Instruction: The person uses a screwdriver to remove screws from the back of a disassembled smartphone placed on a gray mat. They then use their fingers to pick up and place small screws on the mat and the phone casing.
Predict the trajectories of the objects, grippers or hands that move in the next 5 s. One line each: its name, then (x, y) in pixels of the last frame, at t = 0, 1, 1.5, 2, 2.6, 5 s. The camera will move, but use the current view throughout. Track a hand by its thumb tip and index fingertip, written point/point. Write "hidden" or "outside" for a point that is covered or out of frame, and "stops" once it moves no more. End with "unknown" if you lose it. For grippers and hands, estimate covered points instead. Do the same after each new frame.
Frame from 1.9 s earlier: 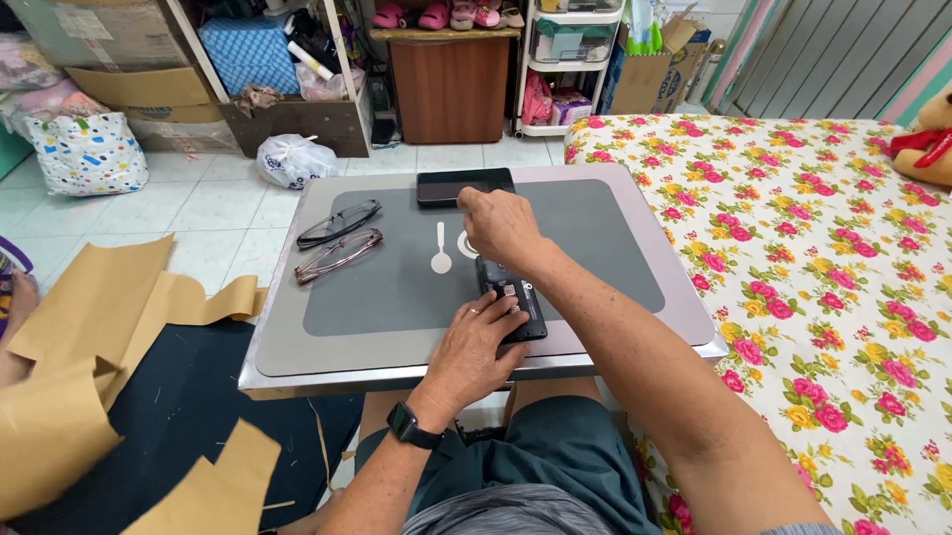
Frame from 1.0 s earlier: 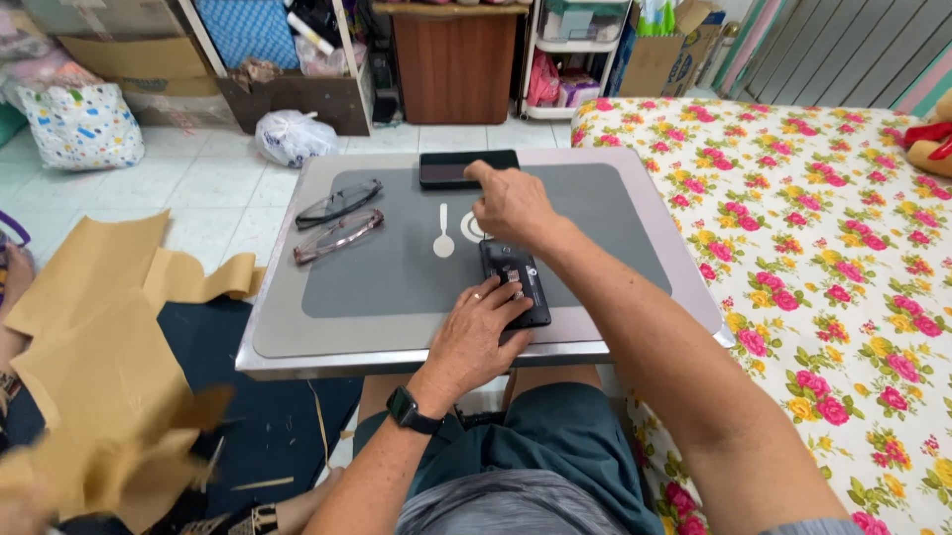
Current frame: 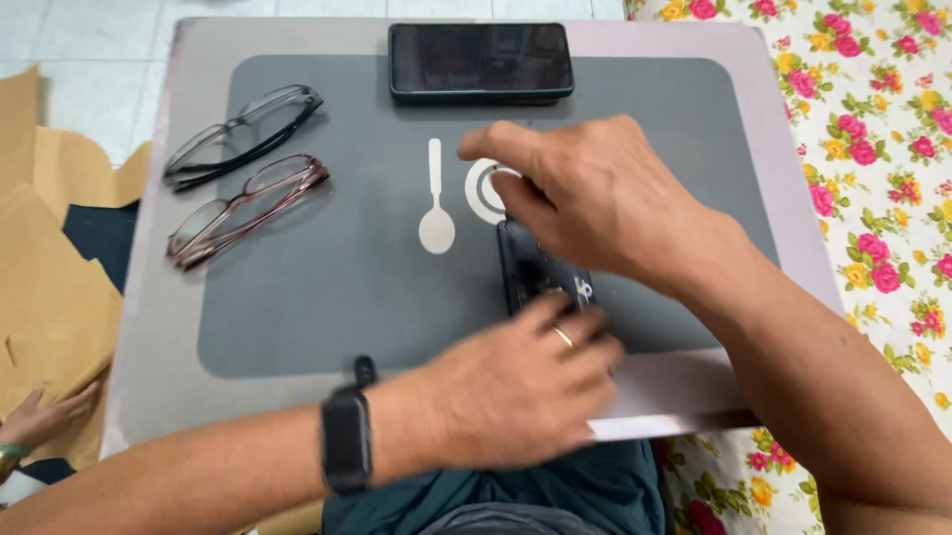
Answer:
left hand: (597, 428)/(596, 385) (597, 432)/(607, 401) (547, 423)/(537, 358) (669, 526)/(678, 507) (500, 324)/(506, 293) (497, 326)/(506, 296)
right hand: (513, 172)/(473, 153) (536, 173)/(481, 146) (508, 160)/(495, 151) (512, 156)/(506, 147) (537, 167)/(494, 152) (522, 172)/(555, 185)

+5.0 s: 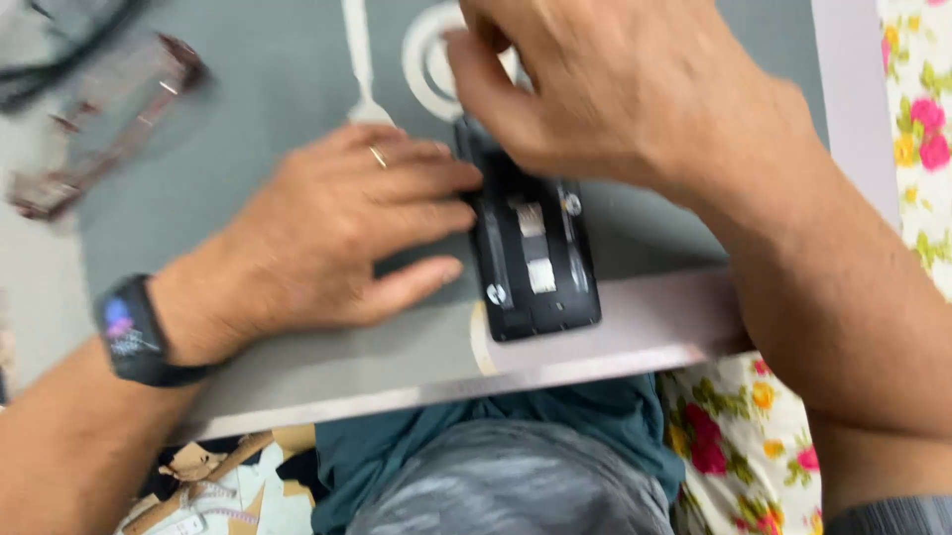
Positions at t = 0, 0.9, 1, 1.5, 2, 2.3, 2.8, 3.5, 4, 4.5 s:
gold precision screwdriver: hidden (493, 54) (481, 76) (493, 50) (489, 51) (488, 51) (482, 57) (469, 94) (467, 96) outside
left hand: (459, 260)/(468, 219) (464, 275)/(466, 229) (464, 275)/(466, 230) (462, 270)/(459, 234) (461, 272)/(460, 232) (462, 269)/(459, 232) (461, 269)/(463, 229) (464, 267)/(460, 231) (464, 270)/(460, 231) (489, 376)/(499, 285)
right hand: (475, 34)/(525, 52) (487, 35)/(426, 8) (483, 17)/(435, 5) (519, 46)/(419, 4) (498, 40)/outside (487, 35)/(399, 4) (499, 39)/(405, 13) (469, 31)/(436, 29) (480, 28)/(433, 28) outside

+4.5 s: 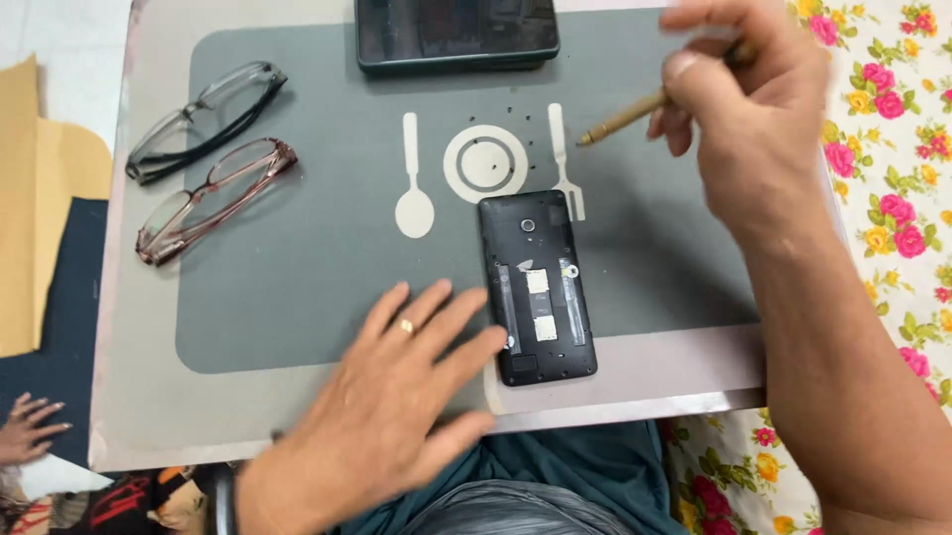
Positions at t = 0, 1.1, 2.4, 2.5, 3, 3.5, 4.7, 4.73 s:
gold precision screwdriver: (649, 104) (609, 128) (674, 328) (673, 329) (675, 329) (672, 332) stops
left hand: (488, 419)/(499, 338) (500, 426)/(498, 340) (499, 436)/(509, 360) (499, 437)/(508, 357) (498, 437)/(507, 357) (497, 439)/(504, 356) (557, 431)/(579, 371) (557, 429)/(579, 371)
right hand: (678, 65)/(670, 24) (635, 100)/(622, 76) (696, 287)/(688, 276) (696, 288)/(684, 275) (697, 290)/(689, 273) (695, 294)/(685, 278) (693, 304)/(694, 287) (695, 303)/(696, 288)

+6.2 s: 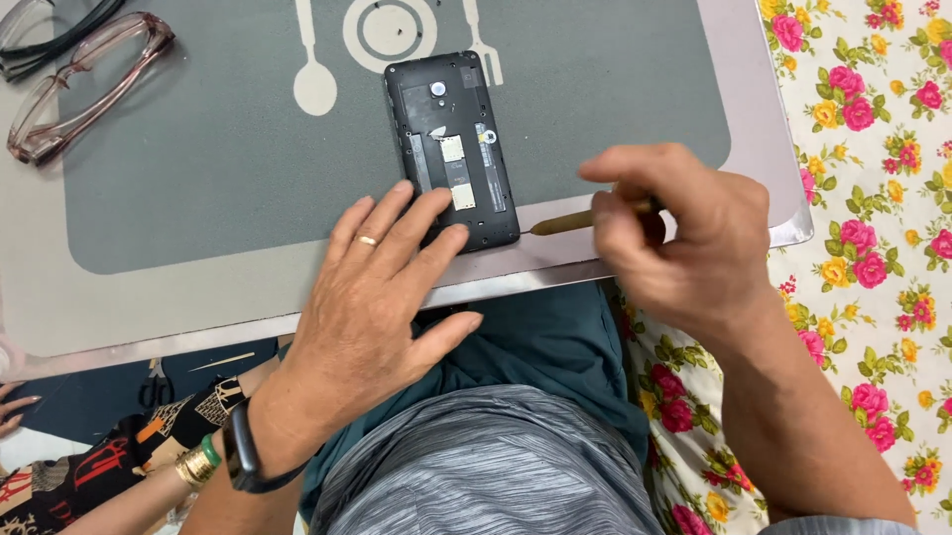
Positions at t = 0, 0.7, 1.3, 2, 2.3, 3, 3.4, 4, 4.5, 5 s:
gold precision screwdriver: (586, 218) (502, 231) (522, 217) (501, 233) (529, 225) hidden hidden hidden hidden hidden
left hand: (475, 318)/(461, 235) (444, 312)/(427, 239) (442, 312)/(424, 239) (440, 311)/(422, 240) (440, 311)/(422, 239) (446, 300)/(437, 219) (448, 293)/(437, 212) (467, 335)/(459, 219) (475, 331)/(430, 191) (465, 330)/(423, 196)
right hand: (620, 193)/(589, 173) (534, 204)/(457, 177) (501, 216)/(459, 179) (496, 190)/(481, 174) (501, 202)/(454, 180) (491, 192)/(439, 127) (494, 176)/(447, 123) (484, 158)/(483, 137) (507, 169)/(484, 144) (505, 179)/(459, 141)

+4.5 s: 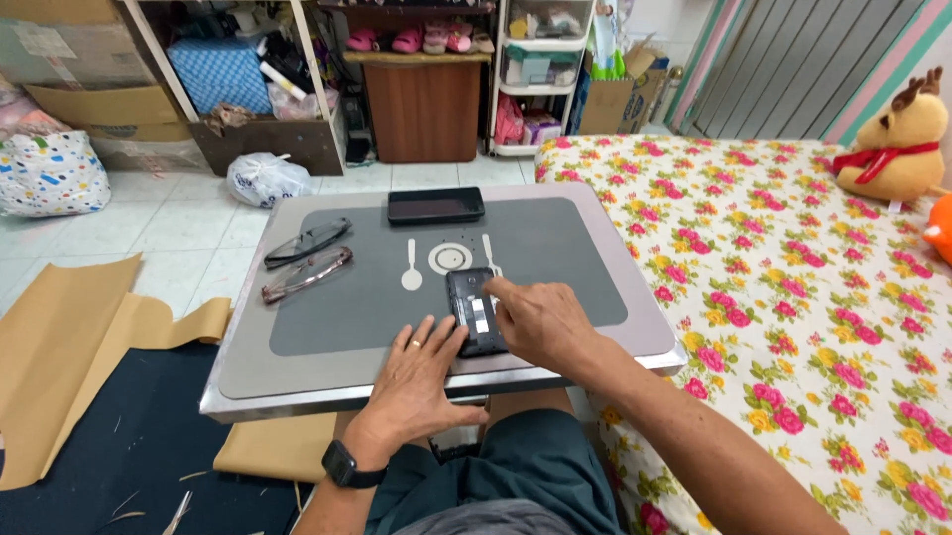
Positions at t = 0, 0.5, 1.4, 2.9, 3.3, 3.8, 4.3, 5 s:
left hand: (487, 415)/(465, 327) (480, 415)/(462, 329) (470, 406)/(461, 332) (464, 405)/(460, 334) (471, 406)/(468, 331) (475, 372)/(468, 334) (475, 412)/(469, 342) (467, 409)/(464, 327)
right hand: (505, 305)/(495, 294) (504, 307)/(484, 290) (494, 300)/(488, 290) (516, 306)/(491, 286) (507, 308)/(500, 308) (509, 335)/(536, 346) (517, 325)/(513, 333) (519, 299)/(496, 296)

